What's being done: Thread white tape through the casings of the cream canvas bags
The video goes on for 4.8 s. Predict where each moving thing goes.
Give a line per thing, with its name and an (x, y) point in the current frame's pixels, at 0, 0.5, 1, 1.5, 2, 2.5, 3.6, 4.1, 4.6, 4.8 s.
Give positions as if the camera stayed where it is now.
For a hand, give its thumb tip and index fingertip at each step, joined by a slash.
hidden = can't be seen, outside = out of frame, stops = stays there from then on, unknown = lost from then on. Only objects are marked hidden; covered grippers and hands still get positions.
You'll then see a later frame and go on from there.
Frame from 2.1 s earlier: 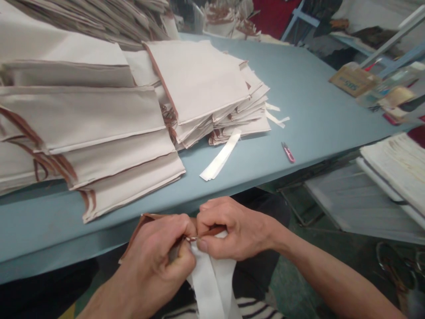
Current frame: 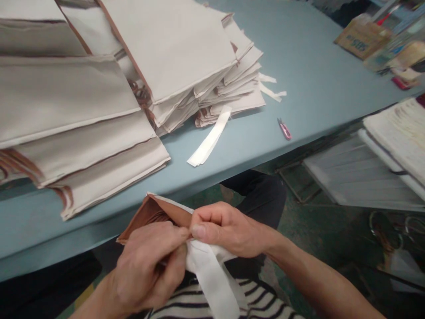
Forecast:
cream canvas bag with brown trim: (183, 248) (180, 253) (175, 253) (182, 250) (198, 242) (236, 232) (208, 265) (197, 258) (191, 244) (186, 246)
white tape strip: (214, 284) (208, 285) (204, 302) (200, 275) (230, 285) (301, 283) hidden hidden hidden hidden
left hand: (176, 241)/(192, 239) (180, 246)/(172, 264) (182, 261)/(169, 287) (183, 232)/(164, 256) (206, 273)/(185, 245) (212, 229)/(215, 233) (202, 221)/(195, 244) (191, 217)/(187, 234) (187, 218)/(184, 234) (178, 217)/(176, 235)
right hand: (183, 241)/(201, 243) (194, 245)/(198, 256) (200, 262)/(205, 276) (196, 237)/(191, 247) (201, 247)/(215, 250) (291, 212)/(286, 222) (211, 224)/(213, 232) (204, 215)/(202, 218) (206, 208)/(203, 219) (199, 209)/(196, 217)

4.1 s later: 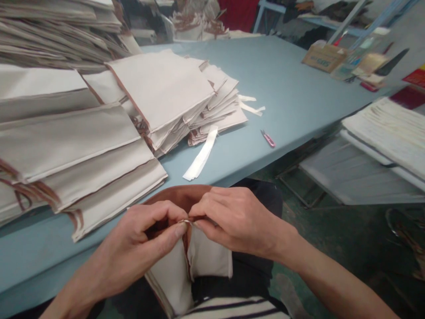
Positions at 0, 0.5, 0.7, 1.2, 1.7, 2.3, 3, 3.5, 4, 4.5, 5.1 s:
cream canvas bag with brown trim: (189, 255) (185, 246) (181, 248) (169, 245) (198, 247) (199, 239) (197, 230) (195, 240) (178, 249) (166, 259) (195, 250)
left hand: (183, 221)/(182, 238) (181, 224)/(180, 239) (174, 224)/(173, 240) (162, 217)/(162, 231) (181, 229)/(191, 235) (174, 219)/(186, 223) (193, 224)/(182, 244) (194, 228)/(187, 256) (179, 222)/(154, 244) (160, 223)/(153, 245) (188, 226)/(185, 232)
right hand: (192, 218)/(193, 222) (196, 213)/(195, 224) (190, 215)/(189, 223) (178, 217)/(179, 220) (197, 235)/(203, 232) (206, 220)/(204, 227) (203, 221)/(206, 234) (189, 254)/(200, 235) (165, 227)/(205, 233) (201, 231)/(210, 246) (213, 194)/(223, 204)

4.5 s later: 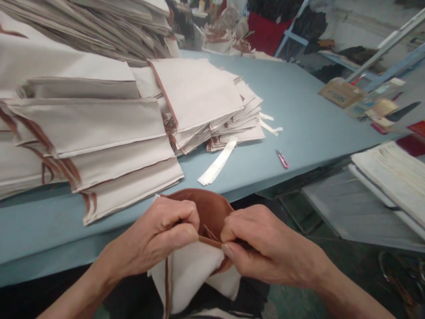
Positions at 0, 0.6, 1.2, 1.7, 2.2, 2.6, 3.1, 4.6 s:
cream canvas bag with brown trim: (198, 261) (213, 256) (217, 253) (203, 254) (191, 255) (193, 243) (200, 235) (217, 245)
left hand: (205, 224)/(180, 244) (213, 230)/(207, 236) (215, 221)/(206, 239) (203, 218)/(193, 238) (185, 216)/(180, 229) (187, 219)/(190, 227) (189, 218)/(194, 226) (205, 232)/(205, 248)
right hand: (229, 239)/(239, 256) (232, 202)/(240, 214) (223, 219)/(222, 221) (213, 210)/(212, 221) (198, 209)/(198, 218) (197, 220)/(199, 223) (203, 223)/(200, 226) (223, 225)/(224, 242)

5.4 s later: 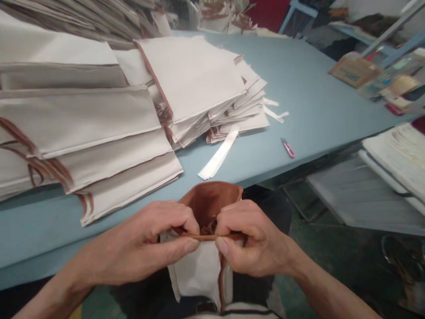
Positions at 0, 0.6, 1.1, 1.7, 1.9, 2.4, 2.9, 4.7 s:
cream canvas bag with brown trim: (205, 253) (201, 262) (199, 267) (200, 271) (198, 271) (200, 269) (209, 259) (210, 260)
left hand: (195, 235)/(185, 251) (196, 242)/(189, 249) (194, 239)/(190, 251) (197, 241)/(191, 250) (191, 232)/(184, 248) (189, 224)/(182, 245) (195, 228)/(205, 234) (208, 257)/(188, 278)
right hand: (220, 238)/(233, 253) (222, 208)/(228, 221) (221, 215)/(215, 221) (202, 237)/(209, 242) (199, 233)/(205, 239) (198, 229)/(206, 234) (209, 238)/(217, 242) (226, 249)/(227, 259)

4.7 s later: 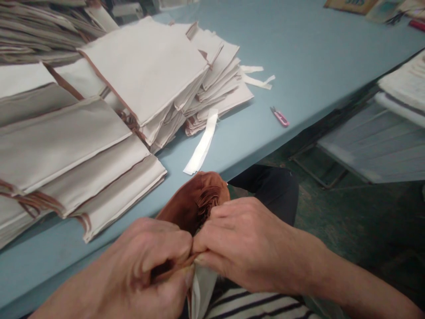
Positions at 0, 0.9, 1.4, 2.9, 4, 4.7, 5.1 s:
cream canvas bag with brown trim: (198, 257) (252, 253) (225, 253) (213, 228) stops
white tape strip: hidden hidden hidden (201, 145) (271, 48) (200, 147) (188, 231)
left hand: (183, 259)/(159, 285) (225, 228)/(215, 255) unknown
right hand: (192, 251)/(201, 258) (180, 210)/(214, 203) (184, 202)/(191, 199) (203, 141)/(205, 148) (295, 26)/(296, 22) (183, 81)/(226, 140) (200, 158)/(231, 193)

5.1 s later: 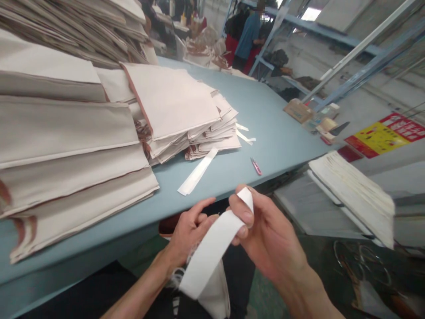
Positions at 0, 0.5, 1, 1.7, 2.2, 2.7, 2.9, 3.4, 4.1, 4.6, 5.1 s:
cream canvas bag with brown trim: (212, 288) (211, 266) (205, 253) (210, 255) (173, 272) (166, 279) (174, 265) (170, 259) (155, 264) (156, 261) (158, 256)
white tape strip: (216, 241) (206, 224) (212, 233) (193, 229) (174, 249) (183, 271) (193, 263) (186, 252) (176, 254) stops
left hand: (219, 220)/(218, 205) (202, 217)/(209, 221) (202, 218)/(195, 251) (205, 228)/(188, 254) (148, 243)/(142, 283) (155, 259)/(148, 291) (162, 246)/(151, 284) (165, 237)/(165, 268) (156, 240)/(160, 268) (154, 237)/(159, 268) (162, 254)/(162, 266)
right hand: (244, 188)/(245, 216) (228, 206)/(232, 221) (240, 219)/(235, 225) (186, 226)/(183, 230) (175, 234)/(175, 250) (177, 266)/(180, 276) (179, 263)/(182, 274) (174, 244)/(174, 256) (163, 244)/(162, 257) (165, 242)/(164, 252) (166, 242)/(164, 253)

